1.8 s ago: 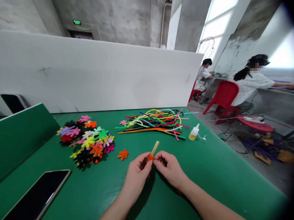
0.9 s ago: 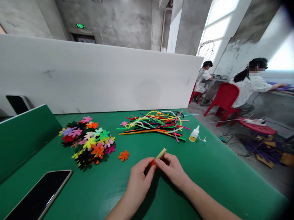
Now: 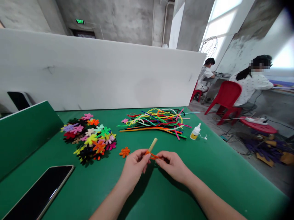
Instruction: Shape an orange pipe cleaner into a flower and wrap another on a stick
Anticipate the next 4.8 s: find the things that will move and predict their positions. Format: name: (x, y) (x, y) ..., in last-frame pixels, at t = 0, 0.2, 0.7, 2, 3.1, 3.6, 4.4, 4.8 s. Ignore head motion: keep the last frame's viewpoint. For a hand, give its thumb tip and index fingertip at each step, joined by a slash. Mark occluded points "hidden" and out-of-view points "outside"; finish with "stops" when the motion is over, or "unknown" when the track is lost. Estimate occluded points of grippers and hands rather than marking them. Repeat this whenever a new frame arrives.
pale green bamboo stick: (151, 148) (150, 148) (149, 148) (162, 156) (152, 148) (151, 149) (171, 173) (165, 157)
orange pipe cleaner: (151, 155) (151, 154) (150, 154) (156, 161) (151, 154) (152, 155) (165, 173) (160, 162)
left hand: (152, 154)/(151, 153) (151, 154)/(151, 152) (149, 155)/(150, 151) (159, 165)/(161, 157) (151, 156)/(150, 149) (151, 157)/(152, 152) (165, 178)/(170, 183) (162, 166)/(163, 154)
right hand: (156, 160)/(155, 164) (159, 158)/(159, 161) (160, 161)/(158, 162) (163, 160)/(160, 164) (161, 158)/(160, 162) (161, 159)/(158, 161) (164, 153)/(166, 157) (164, 150)/(167, 154)

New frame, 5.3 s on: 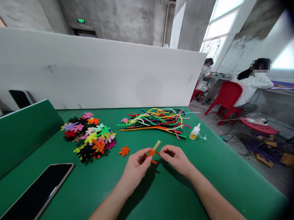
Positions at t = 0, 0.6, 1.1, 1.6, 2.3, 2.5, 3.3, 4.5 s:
pale green bamboo stick: (155, 148) (159, 152) (160, 153) (158, 152) (162, 149) stops
orange pipe cleaner: (153, 153) (155, 157) (157, 158) (154, 158) stops
left hand: (154, 156)/(154, 150) (156, 160)/(160, 154) (154, 163)/(159, 155) (155, 162)/(159, 154) (155, 160)/(157, 159) (154, 160)/(156, 160) (155, 161)/(158, 156) (155, 161)/(157, 157)

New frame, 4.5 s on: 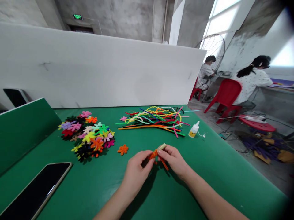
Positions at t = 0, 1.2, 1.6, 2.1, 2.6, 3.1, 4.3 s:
pale green bamboo stick: (159, 149) (158, 150) (161, 147) (162, 146) (159, 151) (160, 153) (153, 147)
left hand: (153, 159)/(156, 155) (155, 159)/(153, 149) (151, 153)/(154, 156) (155, 157)/(157, 157) (154, 159)/(156, 157) (154, 161)/(157, 159) (153, 155)/(153, 149)
right hand: (157, 150)/(157, 155) (155, 153)/(154, 156) (158, 150)/(158, 153) (159, 149)/(157, 151) (156, 154)/(154, 156) (156, 158)/(155, 159) (153, 158)/(152, 160)

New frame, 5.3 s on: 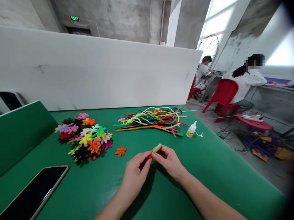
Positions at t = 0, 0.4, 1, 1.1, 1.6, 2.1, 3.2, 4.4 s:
pale green bamboo stick: (155, 150) (155, 151) (156, 154) (156, 154) (155, 152) (155, 153) (157, 153) (160, 156)
orange pipe cleaner: (151, 157) (150, 157) (151, 160) (151, 160) (151, 160) (151, 160) (156, 165) (155, 159)
right hand: (154, 155)/(152, 155) (153, 155)/(151, 158) (151, 159)/(153, 162) (151, 159)/(153, 163) (151, 157)/(152, 162) (152, 157)/(152, 162) (151, 158)/(149, 155) (151, 162)/(154, 162)

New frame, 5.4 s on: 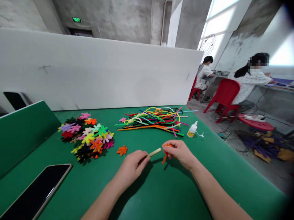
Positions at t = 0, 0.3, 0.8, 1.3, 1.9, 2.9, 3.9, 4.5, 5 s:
pale green bamboo stick: (152, 154) (143, 149) (149, 149) stops
orange pipe cleaner: (167, 151) (165, 152) (161, 160) (159, 169) (152, 159) (152, 156) (151, 154) (152, 156) (148, 156)
left hand: (149, 157)/(150, 161) (142, 152)/(141, 156) (152, 168)/(161, 153) (151, 175)/(161, 174) (150, 162)/(151, 162) (151, 160)/(150, 157) (152, 158)/(151, 157) (151, 159)/(153, 160) (148, 157)/(149, 159)
right hand: (163, 148)/(162, 148) (161, 150)/(160, 151) (157, 164)/(156, 164) (157, 177)/(156, 176) (157, 154)/(154, 148) (153, 160)/(149, 160) (156, 152)/(152, 154) (158, 151)/(152, 149) (153, 164)/(144, 159)

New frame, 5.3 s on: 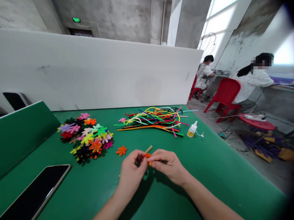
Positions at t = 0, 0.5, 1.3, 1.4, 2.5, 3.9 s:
right hand: (151, 165)/(146, 161) (152, 164)/(151, 164) (156, 159)/(155, 160) (156, 158)/(154, 160) (154, 158)/(153, 158) (152, 162)/(151, 158)

